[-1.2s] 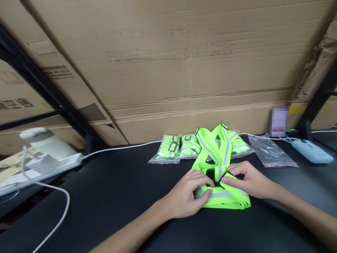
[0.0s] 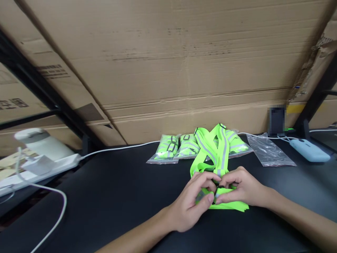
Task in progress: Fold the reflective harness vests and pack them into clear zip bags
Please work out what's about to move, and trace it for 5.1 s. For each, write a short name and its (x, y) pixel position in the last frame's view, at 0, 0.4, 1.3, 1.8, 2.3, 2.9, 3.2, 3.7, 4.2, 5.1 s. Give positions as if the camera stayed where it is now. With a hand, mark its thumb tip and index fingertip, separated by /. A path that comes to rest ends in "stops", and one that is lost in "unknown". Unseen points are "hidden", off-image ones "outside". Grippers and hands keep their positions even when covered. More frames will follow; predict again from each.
neon green reflective harness vest: (217, 171) (216, 171) (215, 170) (215, 169) (215, 170) (214, 169) (213, 167) (213, 166) (213, 165) (215, 164)
left hand: (212, 195)/(220, 182) (205, 183)/(211, 178) (199, 188)/(208, 192) (198, 188)/(208, 193) (199, 188)/(207, 192) (201, 201)/(206, 195) (202, 205)/(209, 189) (202, 186)/(208, 183) (204, 196)/(207, 186) (206, 193)/(209, 181)
right hand: (217, 207)/(230, 196) (220, 201)/(217, 192) (228, 183)/(224, 178) (269, 131)/(274, 127) unknown

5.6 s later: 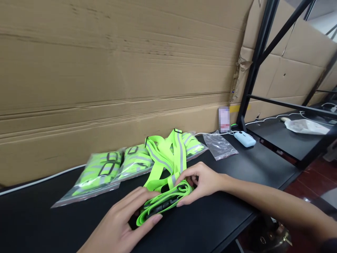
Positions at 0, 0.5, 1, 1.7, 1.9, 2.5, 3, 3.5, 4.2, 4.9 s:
neon green reflective harness vest: (167, 179) (166, 176) (168, 178) (170, 188) (170, 189) (170, 189) (171, 186) (169, 185) stops
left hand: (158, 213)/(162, 197) (157, 207)/(158, 198) (159, 214)/(164, 206) (163, 209)/(157, 224) (162, 207)/(158, 217) (161, 214)/(159, 209) (156, 229)/(160, 202) (157, 226)/(157, 209) (158, 217)/(157, 207) (158, 225)/(155, 203)
right hand: (179, 211)/(176, 189) (177, 202)/(174, 189) (180, 211)/(176, 200) (176, 207)/(177, 204) (175, 206)/(179, 206) (176, 202)/(178, 201) (179, 194)/(182, 197) (180, 220)/(178, 200) (180, 205)/(178, 193) (179, 204)/(181, 194)

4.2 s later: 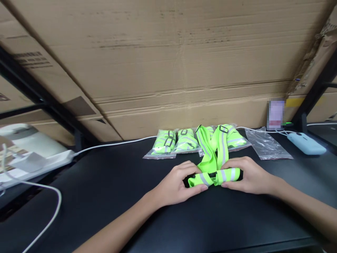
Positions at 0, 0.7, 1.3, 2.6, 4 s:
neon green reflective harness vest: (214, 163) (214, 165) (213, 182) (212, 180) (213, 174)
left hand: (206, 186)/(205, 179) (207, 193)/(204, 175) (198, 168)/(206, 176) (199, 162)/(203, 164) (206, 188)/(208, 171)
right hand: (223, 185)/(221, 174) (224, 184)/(224, 177) (228, 201)/(227, 190) (222, 184)/(222, 180) (230, 191)/(218, 177)

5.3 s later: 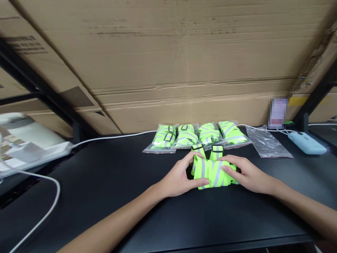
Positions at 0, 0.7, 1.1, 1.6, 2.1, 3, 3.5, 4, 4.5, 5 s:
left hand: (208, 181)/(204, 160) (211, 182)/(205, 160) (209, 180)/(207, 160) (207, 197)/(210, 164) (209, 194)/(210, 169) (209, 180)/(206, 162) (211, 185)/(211, 156) (211, 185)/(213, 159) (216, 188)/(218, 170) (214, 183)/(218, 168)
right hand: (223, 167)/(216, 163) (222, 168)/(216, 163) (222, 174)/(216, 164) (227, 192)/(216, 168) (227, 191)/(215, 172) (224, 167)/(220, 167) (224, 162)/(225, 173) (225, 163)/(219, 164) (225, 163)/(220, 166) (251, 139)/(256, 140)

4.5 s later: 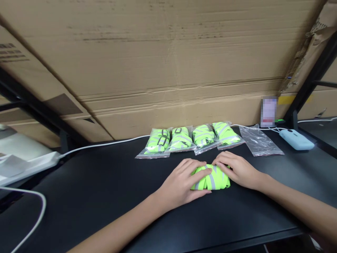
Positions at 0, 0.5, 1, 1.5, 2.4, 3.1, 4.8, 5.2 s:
neon green reflective harness vest: (210, 178) (211, 175) (205, 169) (194, 158) (203, 167) (206, 165) (228, 173) (227, 179)
clear zip bag: (260, 141) (257, 140) (261, 143) (240, 146) (213, 150) (209, 145) (201, 149) (202, 144)
left hand: (210, 191)/(211, 172) (208, 185)/(211, 170) (204, 177)/(205, 163) (193, 154)/(195, 159) (202, 165)/(202, 167) (205, 165)/(205, 159) (203, 162)/(205, 171) (198, 169)/(207, 166)
right hand: (218, 165)/(213, 168) (244, 139)/(249, 139) (252, 142)/(256, 147) (237, 139)/(238, 147) (222, 185)/(215, 143) (212, 165)/(204, 154) (224, 156)/(217, 157) (222, 167)/(211, 163)

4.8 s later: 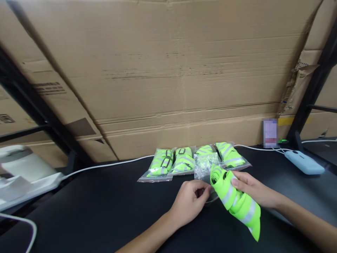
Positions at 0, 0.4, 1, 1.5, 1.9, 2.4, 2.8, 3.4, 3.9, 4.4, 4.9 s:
neon green reflective harness vest: (236, 201) (236, 208) (232, 208) (232, 203) (228, 200) (228, 182) (223, 176) (219, 179) (218, 175) (213, 173) (213, 172)
clear zip bag: (206, 173) (208, 168) (203, 168) (204, 166) (206, 173) (215, 163) (216, 158) (219, 169) (218, 171) (214, 173) (214, 175)
left hand: (209, 187)/(211, 198) (204, 194)/(213, 192) (200, 193)/(215, 176) (209, 188)/(218, 185) (218, 199)/(227, 197) (220, 198)/(204, 196) (224, 196)/(217, 177) (212, 190)/(212, 186) (216, 190)/(216, 181) (218, 190)/(211, 192) (214, 186)/(204, 204)
right hand: (231, 181)/(224, 181) (229, 194)/(218, 189) (227, 199)/(215, 179) (223, 192)/(214, 180) (223, 188)/(220, 170) (230, 173)/(225, 172) (225, 180)/(223, 168) (223, 193)/(218, 179) (222, 191)/(222, 186) (224, 191)/(220, 169) (224, 190)/(225, 183)

